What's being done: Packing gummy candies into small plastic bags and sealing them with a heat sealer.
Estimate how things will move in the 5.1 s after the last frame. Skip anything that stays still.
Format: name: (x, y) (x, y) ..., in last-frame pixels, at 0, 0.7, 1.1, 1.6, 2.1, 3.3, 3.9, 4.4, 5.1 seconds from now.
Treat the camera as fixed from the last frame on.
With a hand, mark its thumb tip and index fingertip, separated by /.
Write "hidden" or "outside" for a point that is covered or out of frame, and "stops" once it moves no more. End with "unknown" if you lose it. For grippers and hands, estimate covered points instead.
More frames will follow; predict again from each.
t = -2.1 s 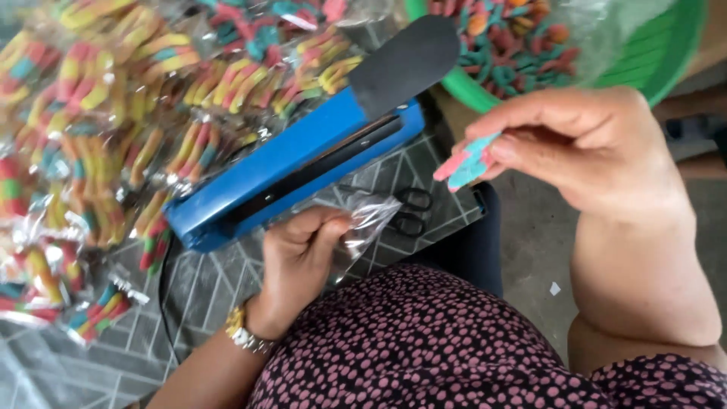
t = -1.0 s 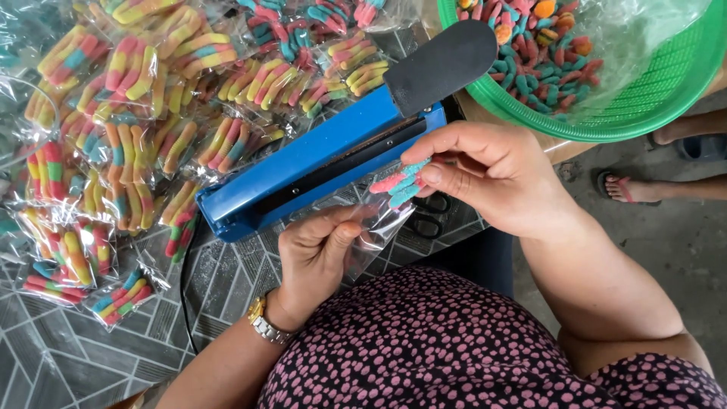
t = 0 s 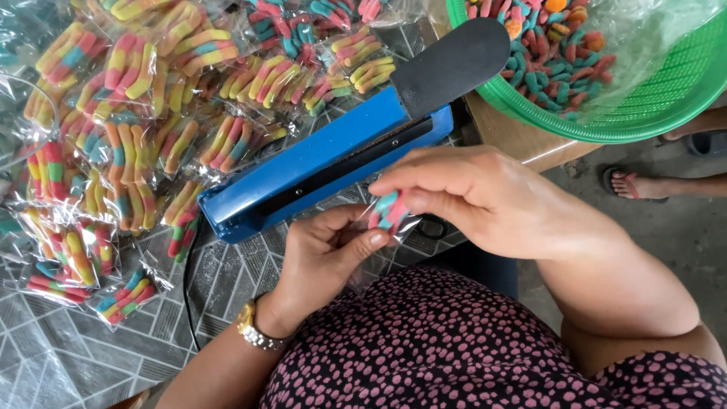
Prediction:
bunch of pink and blue gummy worms: (389, 211) (395, 208) (392, 206) (393, 206) (383, 212) (390, 209) (387, 222) (404, 258) (379, 212)
clear plastic bag strip: (376, 236) (386, 237) (383, 238) (380, 240) (381, 238) (387, 231) (384, 233) (416, 249) (371, 210)
left hand: (384, 244)/(386, 218) (394, 240)/(401, 209) (401, 236)/(391, 211) (399, 232)/(402, 208) (399, 230)/(392, 208) (403, 234)/(392, 171) (410, 227)/(393, 158) (421, 281)/(424, 244) (369, 202)/(378, 209)
right hand: (405, 205)/(369, 186) (406, 195)/(390, 171) (395, 212)/(401, 187) (400, 203)/(382, 170) (391, 209)/(379, 197) (397, 220)/(398, 196) (394, 213)/(402, 220) (431, 288)/(432, 263) (377, 175)/(374, 162)

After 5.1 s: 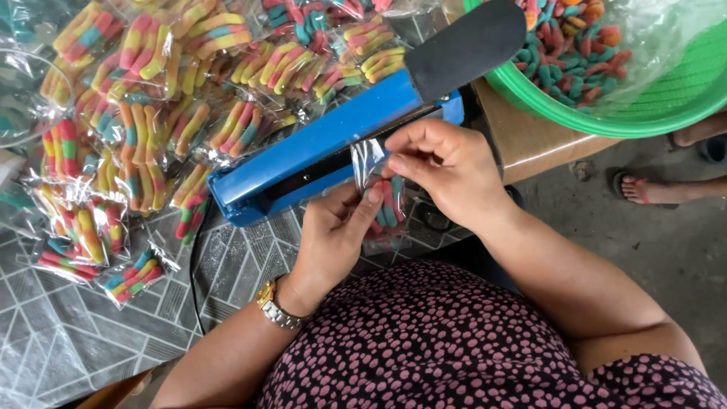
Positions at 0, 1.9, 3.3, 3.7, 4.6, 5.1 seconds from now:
bunch of pink and blue gummy worms: (387, 200) (361, 174) stops
blue heat sealer arm with black handle: (367, 111) (352, 131) (347, 144) stops
left hand: (378, 189)/(386, 197) (374, 187)/(388, 193) (383, 204)/(394, 197) (382, 202)/(393, 196) (384, 202)/(395, 194) (387, 207)/(397, 196)
right hand: (387, 163)/(385, 150) (366, 59)/(363, 23) (384, 73)/(383, 73) (379, 71)/(381, 74) (378, 73)/(387, 78) (379, 72)/(388, 77)

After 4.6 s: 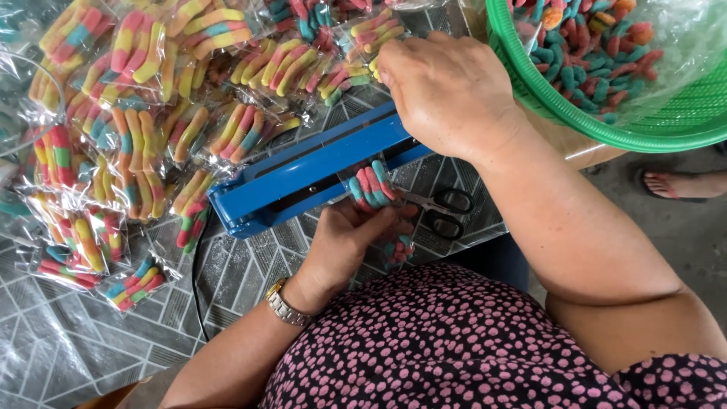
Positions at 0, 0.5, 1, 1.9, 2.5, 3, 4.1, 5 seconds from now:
bunch of pink and blue gummy worms: (370, 185) (372, 183) (372, 183) (373, 171) (373, 183) (371, 185) (371, 186) (375, 193)
clear plastic bag strip: (381, 209) (382, 207) (383, 210) (372, 178) (381, 209) (380, 209) (384, 217) (389, 221)
blue heat sealer arm with black handle: (352, 151) (354, 150) (371, 147) (386, 126) (386, 126) hidden (346, 128) (350, 142)
left hand: (394, 211)/(405, 202) (397, 217)/(407, 203) (391, 209)/(404, 202) (387, 213)/(387, 229) (386, 209)/(384, 232) (387, 208)/(404, 211) (390, 209)/(402, 204) (401, 225)/(408, 218)
right hand: (389, 73)/(398, 78) (390, 72)/(399, 77) (420, 93)/(417, 93) (367, 186)/(340, 163) (415, 175)/(381, 154) unknown

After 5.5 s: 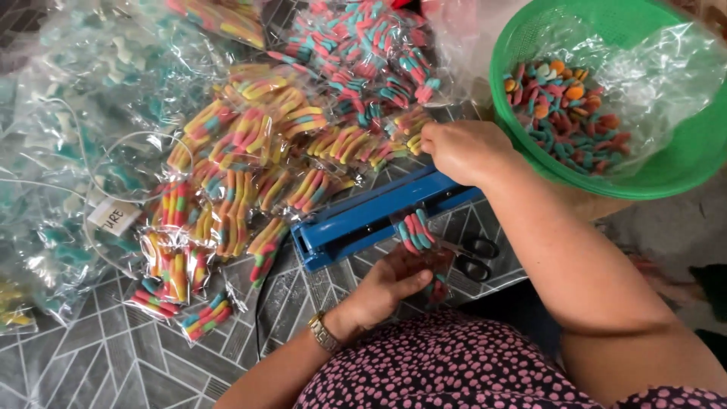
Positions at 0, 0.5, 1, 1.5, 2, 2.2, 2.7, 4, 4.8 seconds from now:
bunch of pink and blue gummy worms: (415, 232) (408, 221) (415, 230) (414, 230) (410, 227) (413, 230) (409, 231) (408, 230) (441, 266)
clear plastic bag strip: (423, 254) (417, 244) (425, 251) (424, 252) (420, 252) (423, 252) (416, 251) (416, 250) (441, 264)
blue heat sealer arm with black handle: (395, 200) (384, 187) (390, 202) (394, 201) (396, 196) (413, 191) (425, 173) stops
left hand: (441, 272)/(440, 251) (420, 259)/(426, 235) (426, 259)/(437, 238) (426, 270)/(436, 238) (427, 275)/(427, 236) (428, 279)/(428, 238) (429, 280)/(424, 244) (429, 261)/(428, 242) (442, 290)/(440, 264)
right hand: (429, 143)/(428, 146) (420, 135)/(428, 151) (424, 140)/(431, 159) (422, 140)/(429, 158) (436, 114)/(441, 118) (460, 144)/(458, 142) (434, 233)/(416, 204) (432, 202)/(432, 187) (467, 241)/(474, 211)

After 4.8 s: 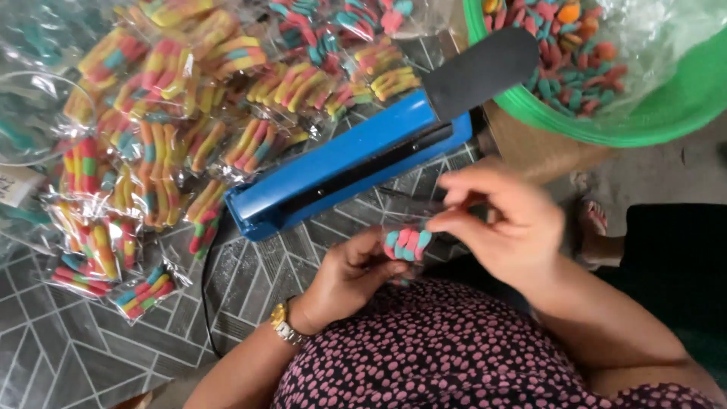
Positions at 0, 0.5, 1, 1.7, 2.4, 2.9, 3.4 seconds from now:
bunch of pink and blue gummy worms: (407, 244) (405, 227) (397, 214) (415, 209) (413, 218) (407, 232) (375, 255)
clear plastic bag strip: (407, 241) (408, 219) (393, 229) (404, 234) (403, 239) (400, 248) (372, 266)
black-handled scissors: (429, 202) (429, 202) (476, 270) (452, 261) (432, 264) (417, 293) (413, 351)
left hand: (409, 269)/(408, 240) (395, 263)/(416, 223) (386, 266)/(403, 204) (394, 268)/(423, 199) (404, 279)/(423, 205) (401, 296)/(418, 218) (363, 317)/(384, 241)
right hand: (436, 216)/(445, 180) (452, 234)/(447, 207) (494, 289)/(463, 260) (470, 298)/(444, 263) (453, 301)/(431, 269) (449, 311)/(418, 281) (456, 329)/(423, 291)

